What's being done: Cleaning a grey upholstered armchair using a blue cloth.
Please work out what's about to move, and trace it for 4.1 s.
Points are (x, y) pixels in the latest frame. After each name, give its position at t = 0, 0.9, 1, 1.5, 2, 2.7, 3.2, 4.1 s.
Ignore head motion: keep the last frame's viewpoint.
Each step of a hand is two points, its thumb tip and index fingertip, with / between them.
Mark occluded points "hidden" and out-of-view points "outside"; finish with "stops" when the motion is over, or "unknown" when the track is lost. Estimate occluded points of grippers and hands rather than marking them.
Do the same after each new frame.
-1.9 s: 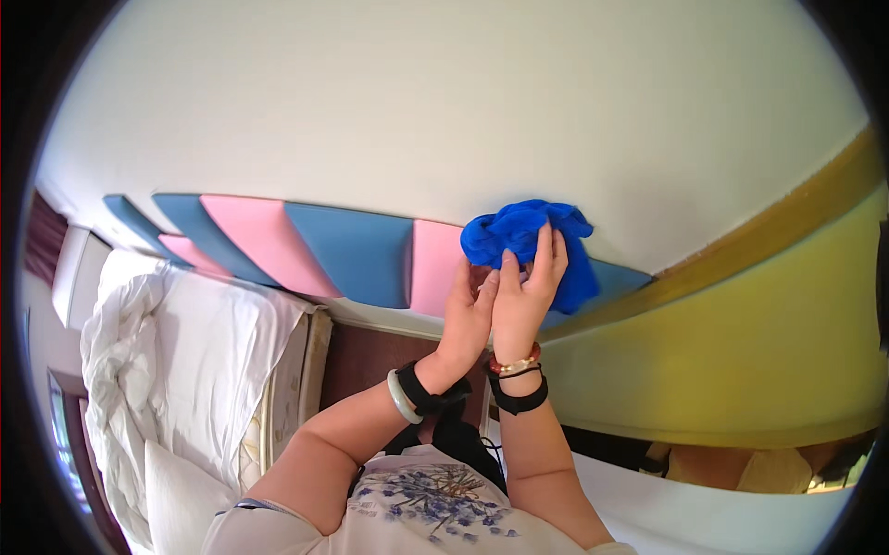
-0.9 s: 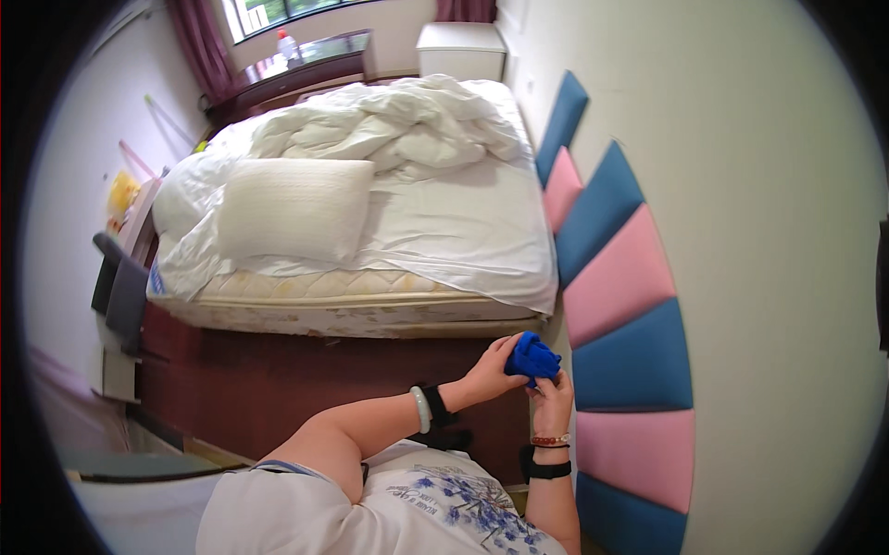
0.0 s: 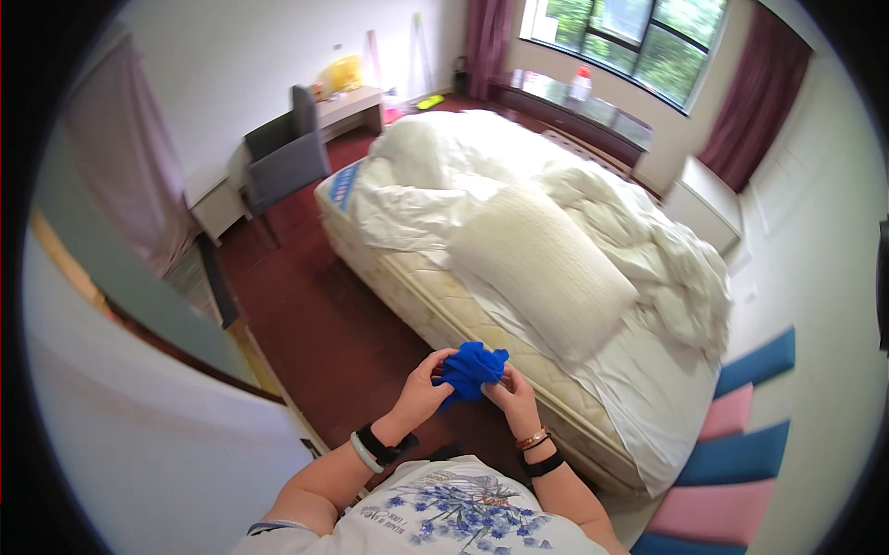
blue cloth: (471, 369) (332, 253) (328, 245) (307, 205) (282, 174) (262, 158) (291, 141) (317, 108)
left hand: (459, 387)/(463, 355) (328, 268)/(318, 265) (326, 261)/(316, 260) (301, 212)/(306, 216) (281, 176)/(286, 184) (262, 162)/(257, 162) (289, 146)/(288, 140) (317, 117)/(314, 104)
right hand: (496, 386)/(501, 370) (348, 255)/(346, 243) (342, 237)/(339, 229) (320, 194)/(317, 190) (292, 162)/(292, 161) (270, 159)/(267, 147) (295, 137)/(299, 132) (322, 115)/(320, 102)

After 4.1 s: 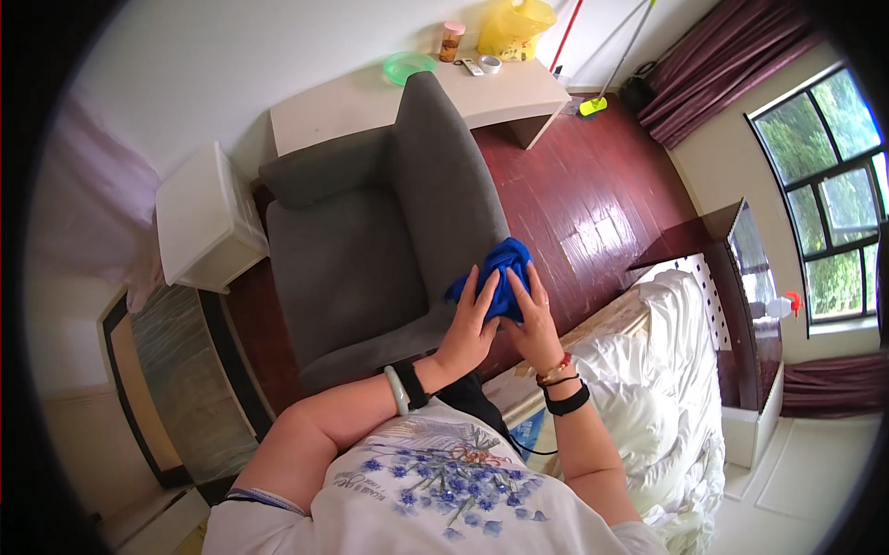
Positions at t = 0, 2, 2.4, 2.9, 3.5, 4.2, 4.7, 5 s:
blue cloth: (500, 275) (502, 286) (499, 262) (481, 200) (435, 117) (414, 90) (441, 130) (471, 187)
left hand: (498, 319)/(499, 272) (506, 323)/(505, 283) (506, 292)/(499, 255) (485, 225)/(473, 193) (437, 131)/(423, 109) (415, 100)/(403, 84) (438, 155)/(431, 128) (465, 216)/(460, 182)
right hand: (510, 317)/(519, 270) (521, 328)/(516, 291) (520, 297)/(515, 262) (501, 228)/(492, 195) (452, 131)/(440, 109) (431, 99)/(417, 83) (455, 148)/(451, 129) (484, 213)/(480, 188)

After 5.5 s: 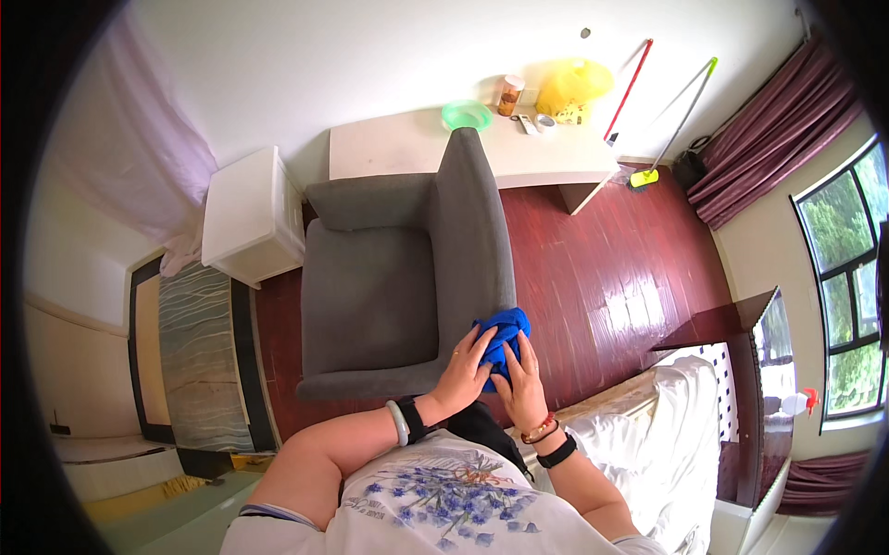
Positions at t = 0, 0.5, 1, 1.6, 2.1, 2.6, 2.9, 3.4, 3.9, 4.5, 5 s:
blue cloth: (501, 339) (502, 354) (500, 300) (478, 187) (463, 147) (474, 188) (490, 265) (494, 347) (484, 344) (465, 329) (464, 332)
left hand: (491, 365)/(495, 328) (498, 394)/(502, 349) (499, 327)/(491, 287) (493, 231)/(477, 197) (475, 175)/(459, 152) (483, 226)/(473, 206) (493, 312)/(484, 288) (481, 390)/(480, 361) (502, 380)/(489, 340) (471, 347)/(465, 328) (469, 347)/(464, 334)
right hand: (500, 377)/(511, 344) (522, 391)/(510, 363) (519, 319)/(506, 295) (501, 195)/(485, 182) (480, 151)/(467, 140) (495, 198)/(485, 185) (513, 282)/(501, 263) (498, 376)/(501, 348) (516, 343)/(514, 314) (495, 344)/(491, 325) (521, 333)/(514, 302)

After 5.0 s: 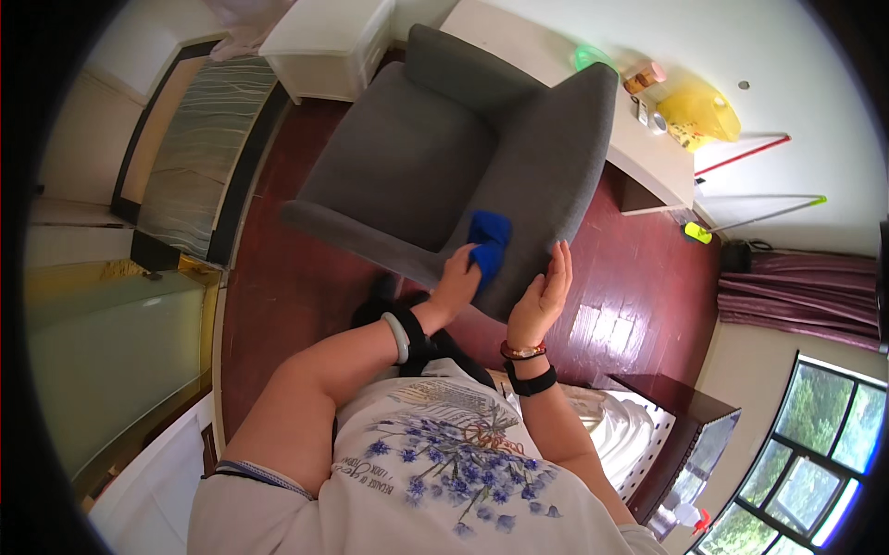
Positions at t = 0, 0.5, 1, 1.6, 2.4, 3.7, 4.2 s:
blue cloth: (486, 243) (555, 221) (485, 234) (579, 200) (499, 220) (509, 200) (589, 129)
left hand: (483, 260)/(484, 245) (555, 244)/(567, 219) (481, 245)/(485, 233) (591, 241)/(603, 222) (496, 238)/(497, 223) (520, 213)/(515, 204) (618, 155)/(606, 130)
right hand: (548, 278)/(563, 245) (553, 281)/(575, 249) (544, 289)/(556, 256) (567, 276)/(579, 248) (559, 220)/(551, 201) (575, 222)/(588, 190) (605, 171)/(606, 150)

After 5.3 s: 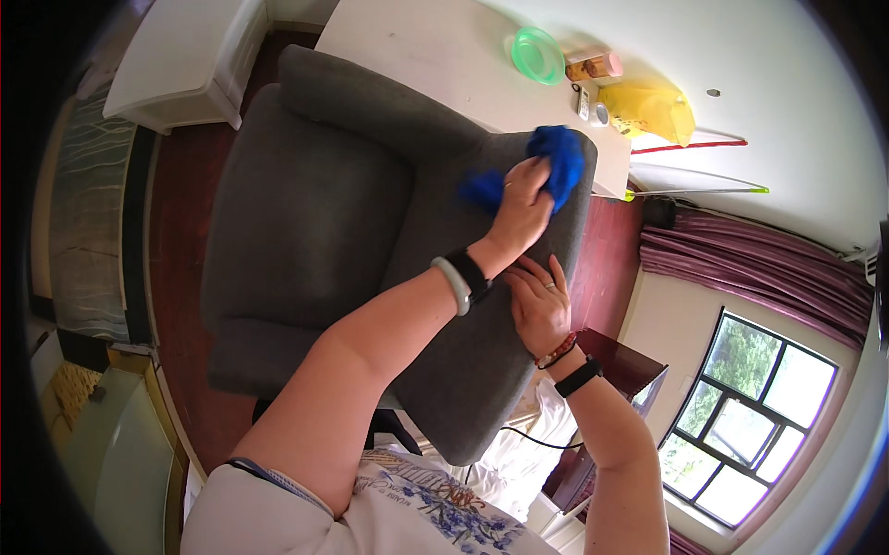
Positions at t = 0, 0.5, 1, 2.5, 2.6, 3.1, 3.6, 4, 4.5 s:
blue cloth: (545, 164) (484, 168) (506, 151) (393, 307) (393, 314) (429, 337) (384, 290) (371, 281) (439, 278)
left hand: (551, 194)/(551, 161) (511, 191)/(498, 176) (526, 178)/(514, 149) (417, 318)/(405, 312) (418, 328)/(406, 323) (446, 354)/(437, 335) (408, 301)/(403, 297) (391, 304)/(389, 301) (461, 295)/(449, 285)

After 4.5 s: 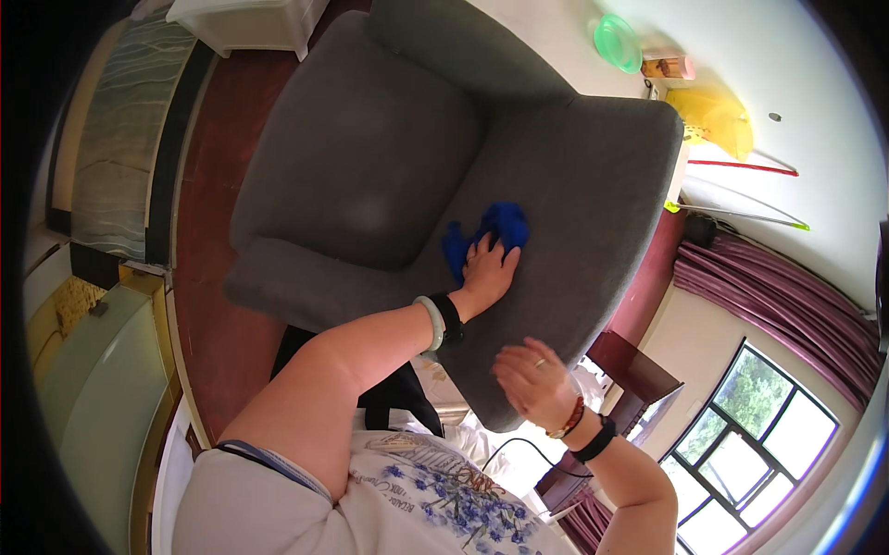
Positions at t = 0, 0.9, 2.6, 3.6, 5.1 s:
blue cloth: (495, 232) (444, 202) (519, 155) (539, 137) (542, 205)
left hand: (516, 252)/(503, 242) (468, 217)/(461, 216) (538, 177)/(529, 166) (547, 162)/(544, 144) (551, 264)/(550, 248)
right hand: (514, 379)/(509, 364) (557, 310)/(556, 294) (553, 316)/(553, 303) (555, 324)/(552, 312) (545, 291)/(564, 251)

